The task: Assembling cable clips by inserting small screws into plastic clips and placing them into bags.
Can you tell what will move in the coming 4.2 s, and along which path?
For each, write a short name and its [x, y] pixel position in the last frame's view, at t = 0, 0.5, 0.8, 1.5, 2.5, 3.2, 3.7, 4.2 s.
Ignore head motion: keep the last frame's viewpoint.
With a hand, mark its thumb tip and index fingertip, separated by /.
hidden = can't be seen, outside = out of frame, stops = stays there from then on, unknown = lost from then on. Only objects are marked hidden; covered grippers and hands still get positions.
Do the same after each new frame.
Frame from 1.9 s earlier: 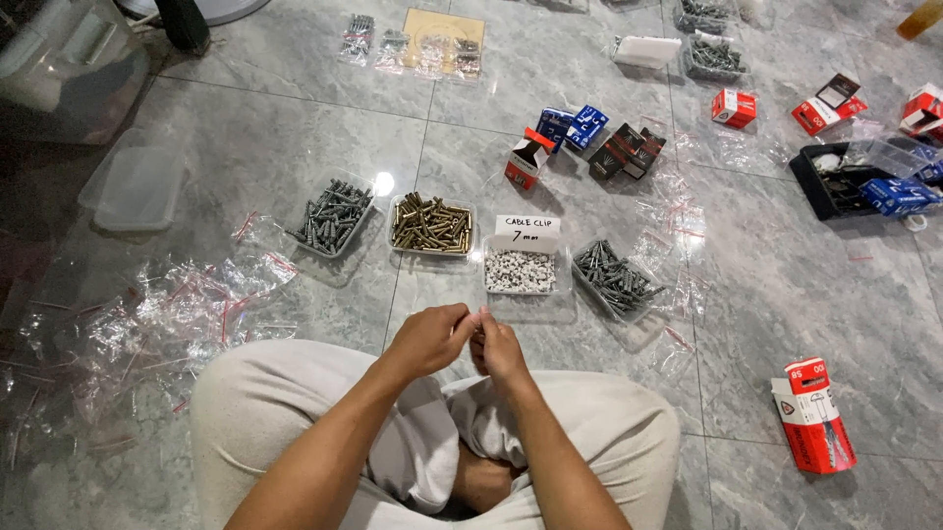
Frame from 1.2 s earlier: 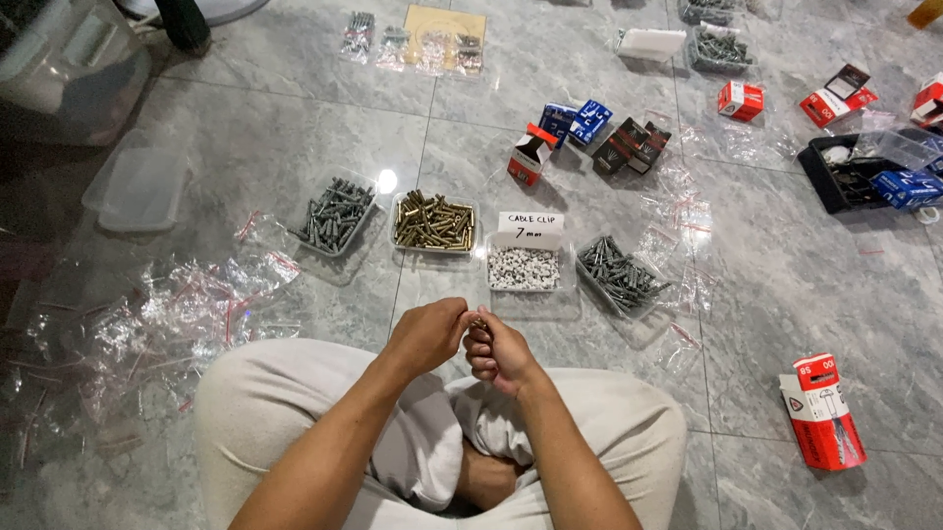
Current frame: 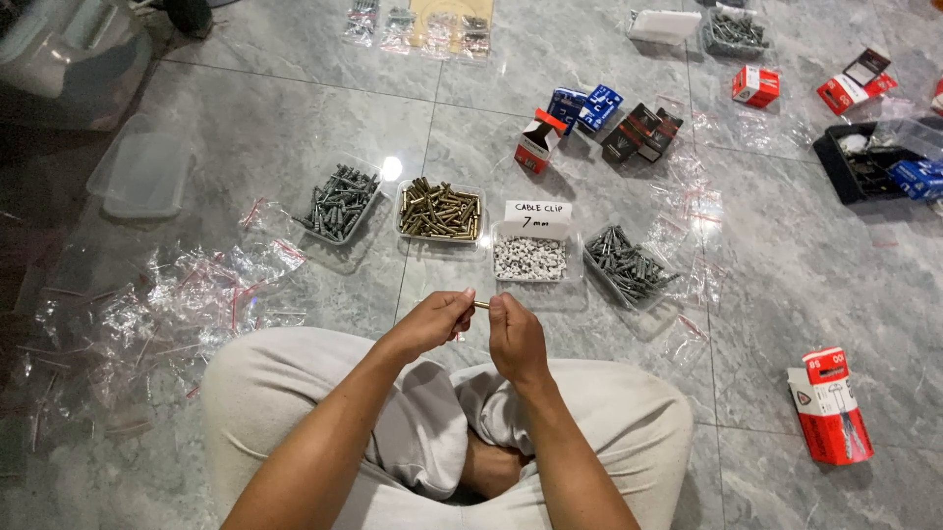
left hand: [470, 288]/[462, 320] [478, 302]/[466, 325] [478, 303]/[468, 332] [482, 309]/[469, 325] [479, 308]/[472, 331] [473, 314]/[463, 328] [469, 300]/[464, 330] [477, 300]/[468, 326]

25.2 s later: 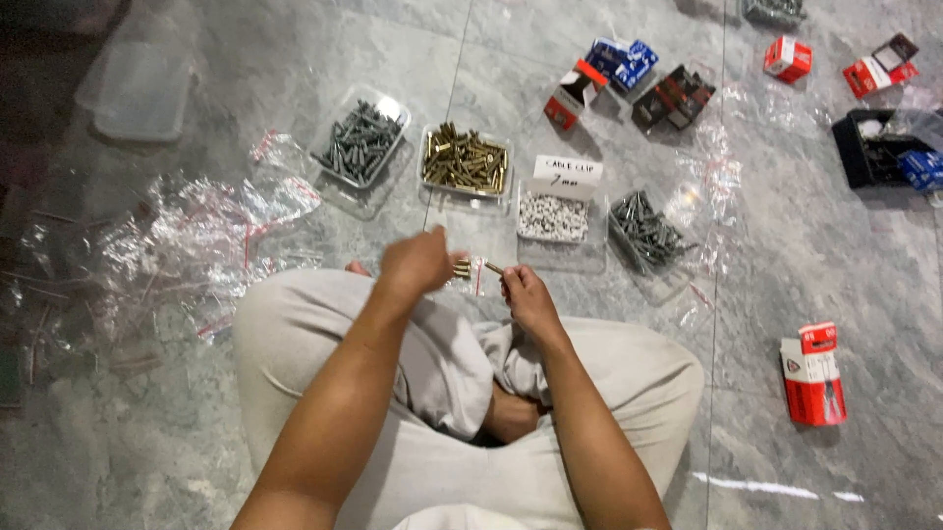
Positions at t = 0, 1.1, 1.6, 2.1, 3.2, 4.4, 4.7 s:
left hand: [459, 256]/[435, 244] [458, 285]/[439, 287] [458, 291]/[442, 291] [464, 287]/[449, 290] [460, 166]/[456, 160] [459, 152]/[450, 155] [459, 154]/[457, 138]
right hand: [508, 270]/[503, 283] [488, 272]/[496, 263] unknown

